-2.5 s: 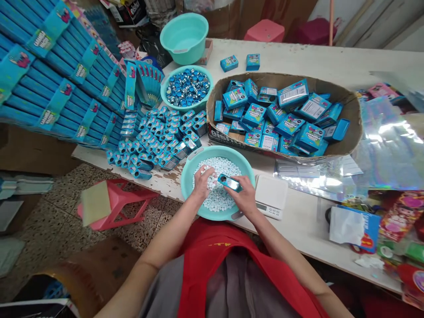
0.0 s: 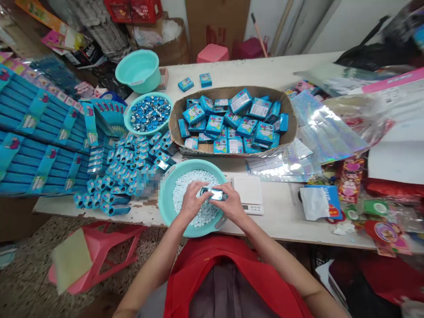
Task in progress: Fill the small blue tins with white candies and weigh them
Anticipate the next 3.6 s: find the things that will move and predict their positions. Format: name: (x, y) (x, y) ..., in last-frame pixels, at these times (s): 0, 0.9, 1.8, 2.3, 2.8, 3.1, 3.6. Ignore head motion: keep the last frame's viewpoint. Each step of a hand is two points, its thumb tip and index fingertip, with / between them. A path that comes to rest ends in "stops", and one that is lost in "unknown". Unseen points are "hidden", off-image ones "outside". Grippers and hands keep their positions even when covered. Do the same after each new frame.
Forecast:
small blue tin: (212, 193) (251, 185) stops
small blue tin: (264, 133) (260, 128) (218, 196) (204, 203) (205, 199) (205, 198) (206, 195)
handful of white candies: hidden (204, 201) (190, 201) (189, 194) (187, 193) (191, 193) (193, 192)
left hand: (207, 189)/(207, 185) (211, 197)/(206, 196) (189, 189)/(192, 192) (184, 181)/(187, 183) (187, 180)/(188, 183) (190, 179)/(190, 181) (193, 177)/(195, 182)
right hand: (208, 199)/(210, 189) (250, 127)/(265, 124) (210, 199)/(215, 189) (198, 208)/(199, 197) (198, 203)/(199, 193) stops

